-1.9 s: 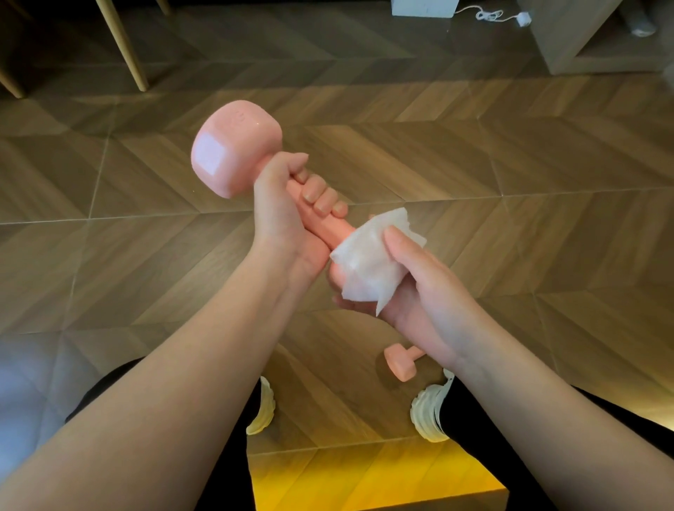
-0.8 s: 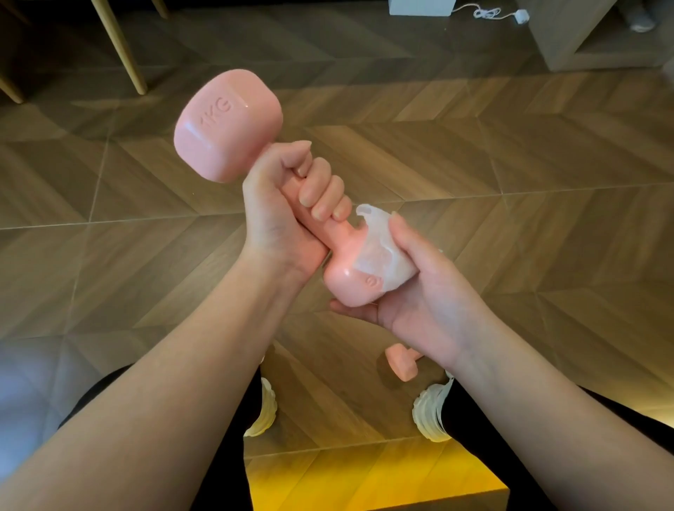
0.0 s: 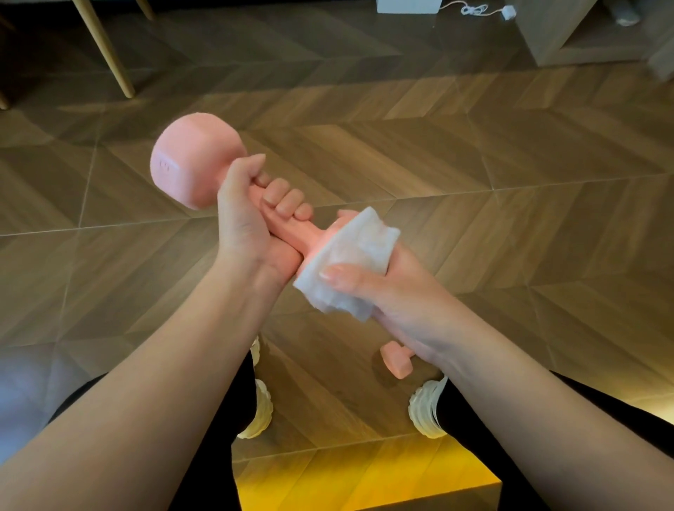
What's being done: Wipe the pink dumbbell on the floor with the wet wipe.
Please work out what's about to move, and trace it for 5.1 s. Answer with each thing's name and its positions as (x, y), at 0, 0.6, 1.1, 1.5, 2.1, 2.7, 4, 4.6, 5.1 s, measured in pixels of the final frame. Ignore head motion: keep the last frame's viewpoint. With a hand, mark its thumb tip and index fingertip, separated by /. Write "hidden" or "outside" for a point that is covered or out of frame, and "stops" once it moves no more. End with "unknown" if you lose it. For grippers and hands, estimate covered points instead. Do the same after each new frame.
pink 1 kg dumbbell: (274, 218) (279, 215) (276, 206) (279, 205) (279, 203) (267, 208) (277, 206) (286, 211) (289, 216)
white wet wipe: (349, 263) (345, 266) (369, 253) (356, 249) (353, 255) (342, 256) (368, 250) (373, 249) (359, 254)
left hand: (269, 159)/(260, 187) (280, 165)/(267, 189) (275, 154)/(264, 180) (282, 150)/(269, 180) (270, 137)/(269, 170) (262, 151)/(253, 181) (278, 156)/(263, 182) (290, 160)/(275, 184) (293, 165)/(276, 188)
right hand: (319, 272)/(323, 248) (322, 265)/(322, 237) (356, 230)/(323, 231) (344, 223)/(317, 229) (335, 252)/(333, 215) (315, 276)/(334, 196) (352, 234)/(351, 207) (364, 221)/(324, 237) (340, 232)/(325, 238)

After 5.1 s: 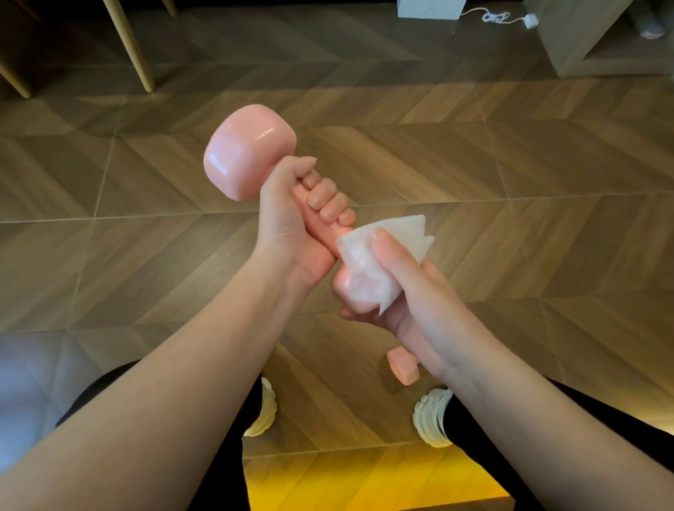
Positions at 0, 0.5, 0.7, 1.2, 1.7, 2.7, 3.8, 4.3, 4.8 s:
pink 1 kg dumbbell: (313, 217) (300, 212) (312, 214) (303, 216) (310, 203) (306, 206) (316, 216) (338, 232) (339, 229)
white wet wipe: (381, 258) (379, 264) (372, 267) (396, 263) (391, 252) (395, 256) (383, 283) (392, 297) (379, 291)
left hand: (319, 165)/(302, 188) (298, 155)/(289, 179) (317, 158)/(304, 185) (302, 158)/(291, 188) (317, 149)/(302, 182) (308, 147)/(297, 173) (345, 172)/(315, 195) (383, 206)/(351, 220) (371, 188)/(361, 206)
right hand: (366, 235)/(347, 240) (354, 271)/(347, 233) (346, 280)/(371, 215) (382, 241)/(361, 219) (385, 228)/(353, 229) (379, 229)/(353, 225) (357, 263)/(333, 268) (358, 287)/(352, 291) (358, 282)/(341, 285)

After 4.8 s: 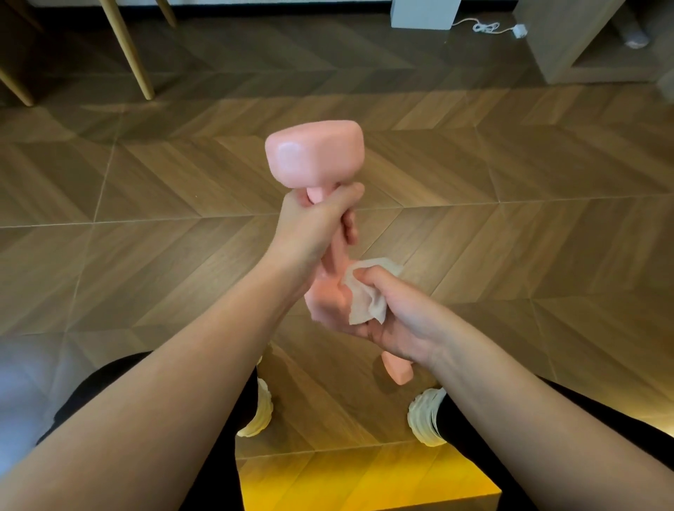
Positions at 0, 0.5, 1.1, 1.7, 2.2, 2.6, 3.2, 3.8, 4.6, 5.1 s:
pink 1 kg dumbbell: (330, 229) (322, 227) (328, 237) (340, 234) (331, 236) (340, 241) (348, 234) (350, 246) (342, 243) (344, 250)
white wet wipe: (369, 289) (366, 288) (369, 298) (377, 295) (374, 297) (383, 298) (380, 297) (376, 290) (372, 293) (384, 297)
left hand: (359, 189)/(349, 206) (356, 195)/(333, 210) (368, 202)/(337, 221) (373, 199)/(361, 215) (365, 199)/(341, 216) (379, 213)/(348, 232) (380, 204)/(369, 216) (389, 220)/(362, 240) (379, 211)/(359, 231) (386, 221)/(358, 242)

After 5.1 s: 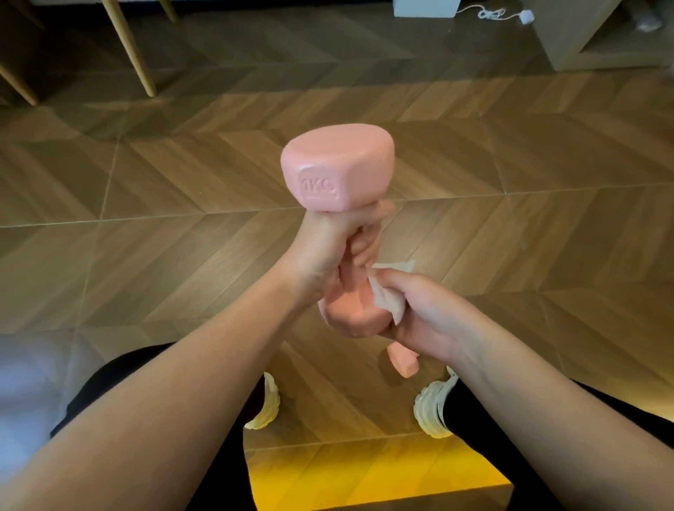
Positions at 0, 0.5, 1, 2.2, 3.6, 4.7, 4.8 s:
pink 1 kg dumbbell: (348, 242) (349, 241) (350, 247) (352, 232) (326, 236) (337, 251) (340, 253)
white wet wipe: (389, 290) (371, 289) (384, 293) (380, 281) (364, 282) (342, 289) (341, 291)
left hand: (389, 212)/(361, 234) (389, 205)/(365, 222) (390, 217)/(359, 233) (386, 192)/(376, 206) (360, 195)/(340, 202) (368, 211)/(352, 214) (373, 214)/(361, 217)
right hand: (362, 275)/(345, 277) (353, 270)/(343, 272) (353, 276)/(332, 292) (364, 265)/(350, 265) (351, 299)/(346, 262) (332, 290)/(339, 269) (323, 292)/(331, 283)

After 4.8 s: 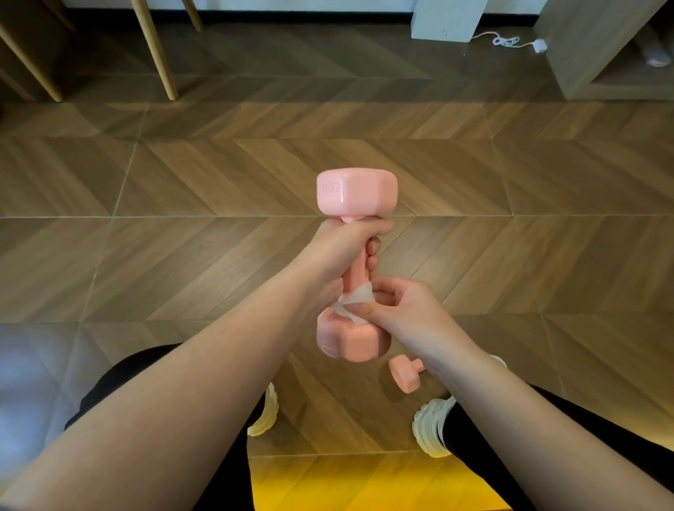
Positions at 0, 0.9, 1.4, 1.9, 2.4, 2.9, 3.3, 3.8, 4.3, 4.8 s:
pink 1 kg dumbbell: (356, 266) (448, 200) (450, 220) (464, 222) (472, 213) (471, 215) (481, 219) (481, 220) (481, 222) (482, 229)
white wet wipe: (355, 302) (440, 211) (469, 199) (487, 201) (501, 207) (502, 204) (510, 211) (508, 215) (510, 217) (507, 223)
left hand: (389, 229)/(378, 232) (416, 239)/(415, 248) (409, 251)/(396, 234) (402, 223)/(417, 245) (431, 270)/(409, 177) (420, 218)/(413, 224) (427, 230)/(399, 195) (428, 278)/(427, 196) (431, 244)/(412, 210) (419, 222)/(420, 239)
right hand: (337, 302)/(345, 293) (435, 205)/(427, 192) (469, 184)/(454, 174) (494, 180)/(487, 163) (516, 180)/(492, 180) (513, 178)/(493, 173) (514, 184)/(503, 176) (515, 184)/(496, 181) (512, 186)/(498, 186) (513, 186)/(498, 196)

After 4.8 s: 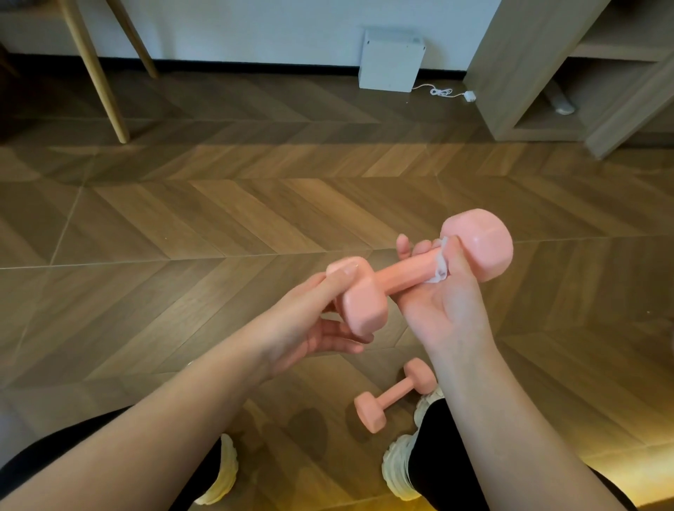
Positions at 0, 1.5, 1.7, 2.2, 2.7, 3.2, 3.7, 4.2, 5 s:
pink 1 kg dumbbell: (416, 271) (410, 246) (417, 240) (424, 238) (435, 246) (420, 246) (416, 231) (415, 250) (404, 229)
white wet wipe: (439, 263) (411, 249) (376, 261) (412, 242) (451, 237) (437, 241) (379, 246) (430, 244) (375, 241)
left hand: (355, 269)/(363, 282) (318, 241)/(373, 303) (323, 240)/(385, 301) (351, 268)/(351, 250) (355, 268)/(364, 264) (346, 263)/(362, 266) (338, 242)/(364, 262) (355, 274)/(351, 260) (356, 270)/(330, 231)
right hand: (440, 230)/(429, 239) (388, 241)/(388, 221) (348, 267)/(337, 241) (412, 222)/(404, 216) (463, 206)/(459, 185) (440, 211)/(438, 188) (351, 245)/(343, 232) (428, 209)/(436, 194) (366, 231)/(339, 236)

